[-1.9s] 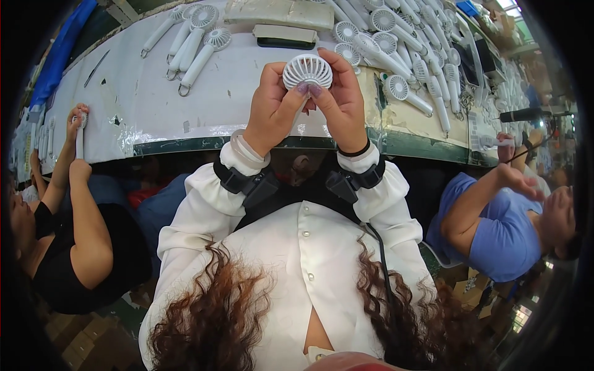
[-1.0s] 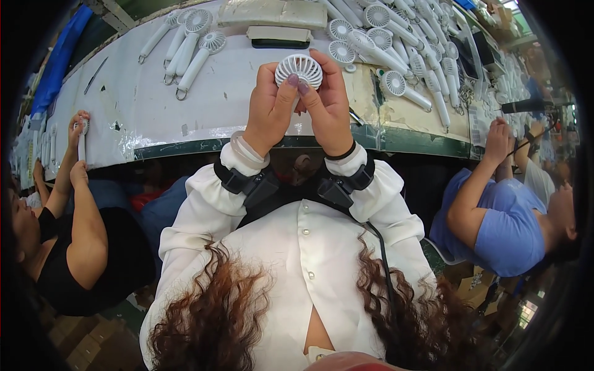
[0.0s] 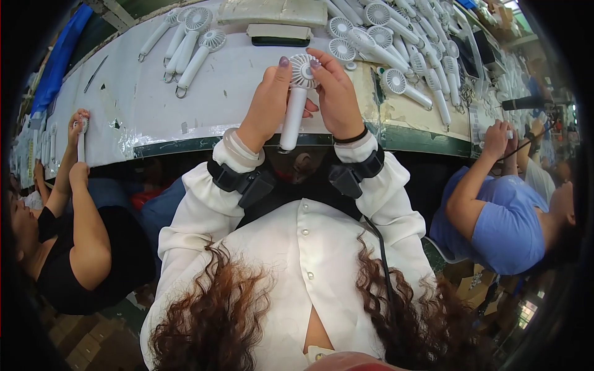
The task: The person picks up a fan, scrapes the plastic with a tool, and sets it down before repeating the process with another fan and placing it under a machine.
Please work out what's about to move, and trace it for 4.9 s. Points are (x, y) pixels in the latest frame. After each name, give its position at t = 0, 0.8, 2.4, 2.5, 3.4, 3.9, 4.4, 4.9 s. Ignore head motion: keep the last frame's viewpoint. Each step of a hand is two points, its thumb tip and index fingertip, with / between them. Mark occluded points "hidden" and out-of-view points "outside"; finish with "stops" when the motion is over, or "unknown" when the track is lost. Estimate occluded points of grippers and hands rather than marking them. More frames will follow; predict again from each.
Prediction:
white handheld fan: (297, 96) (305, 83) (289, 102) stops
left hand: (282, 64)/(299, 75) (308, 97)/(304, 87) (288, 107)/(289, 104) (287, 107)/(289, 104) (286, 111)/(289, 107) stops
right hand: (315, 67)/(306, 54) (328, 54)/(316, 44) (319, 82)/(305, 74) (319, 82)/(305, 75) (322, 86)/(308, 78) (323, 84)/(307, 77) (325, 89)/(305, 79) (323, 90)/(303, 80)

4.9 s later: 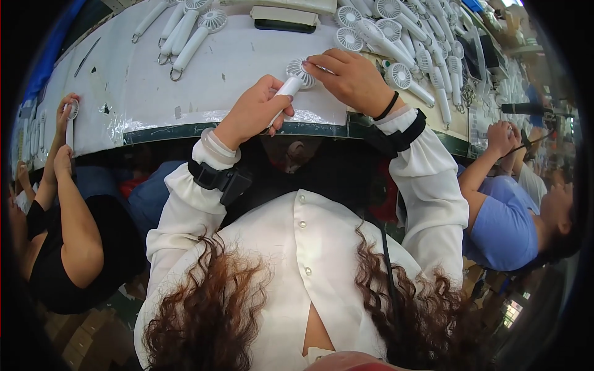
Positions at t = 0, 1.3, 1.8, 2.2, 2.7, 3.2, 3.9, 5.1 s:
white handheld fan: (289, 89) (285, 49) (280, 18) (277, 23) (277, 21) (277, 18) (280, 19) (282, 11)
left hand: (289, 98)/(287, 93) (288, 57)/(282, 55) (281, 14)/(281, 20) (289, 2)/(292, 21) outside/(289, 21) outside/(286, 18) outside/(291, 15) (289, 10)/(287, 21)
right hand: (328, 77)/(307, 65) (326, 41)/(301, 25) (300, 2)/outside (304, 5)/outside (304, 5)/outside outside outside outside

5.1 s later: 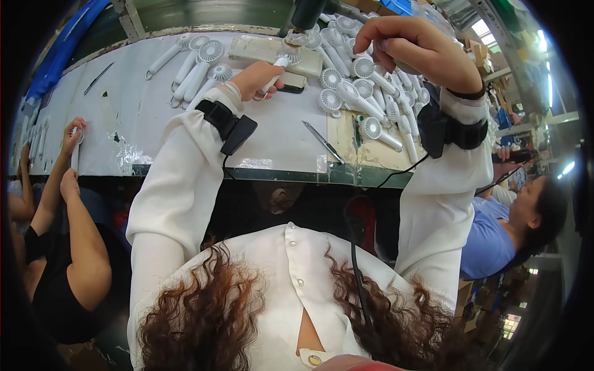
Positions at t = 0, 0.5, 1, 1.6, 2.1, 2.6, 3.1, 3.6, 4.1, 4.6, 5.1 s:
white handheld fan: (278, 70) (279, 70) (280, 68) (283, 65) (284, 84) (281, 99) (301, 116) (291, 134) (286, 135) stops
metal press lever: (376, 42) (351, 44) (391, 13) (349, 46) hidden hidden hidden hidden hidden hidden hidden
left hand: (283, 70)/(281, 79) (286, 71)/(284, 83) (287, 71)/(283, 81) (289, 71)/(275, 85) (288, 95)/(275, 93) (287, 118)/(273, 109) (309, 126)/(294, 115) (298, 114)/(303, 120) (297, 107)/(300, 129) (293, 107)/(298, 129) (286, 109)/(297, 129)
right hand: (388, 47)/(363, 52) (326, 112)/(322, 110) outside (332, 110)/(321, 108) outside (328, 75)/(338, 47) (316, 104)/(313, 77) (317, 107)/(300, 92) (313, 111)/(302, 96) (314, 111)/(307, 91) (310, 110)/(302, 95)

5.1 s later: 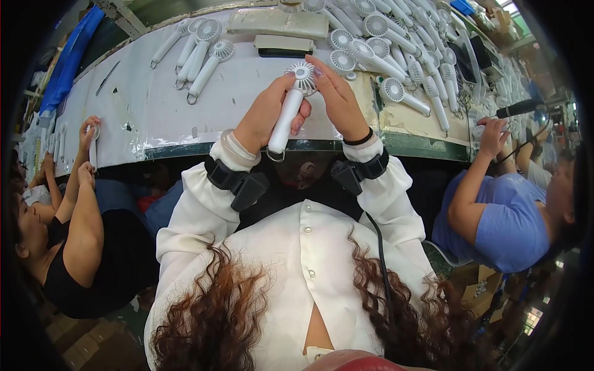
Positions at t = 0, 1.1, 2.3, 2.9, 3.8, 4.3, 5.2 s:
white handheld fan: (291, 104) (289, 110) (291, 116) (299, 116) (302, 117) (302, 119) (290, 115)
left hand: (290, 76)/(305, 96) (296, 84)/(301, 96) (298, 91)/(303, 102) (302, 91)/(311, 104) (307, 93)/(307, 95) (308, 95)/(309, 94) (301, 91)/(306, 101)
right hand: (317, 74)/(308, 59) (315, 83)/(303, 66) (327, 75)/(316, 65) (327, 73)/(317, 65) (330, 74)/(318, 65) (332, 73)/(321, 65) (324, 82)/(315, 72)

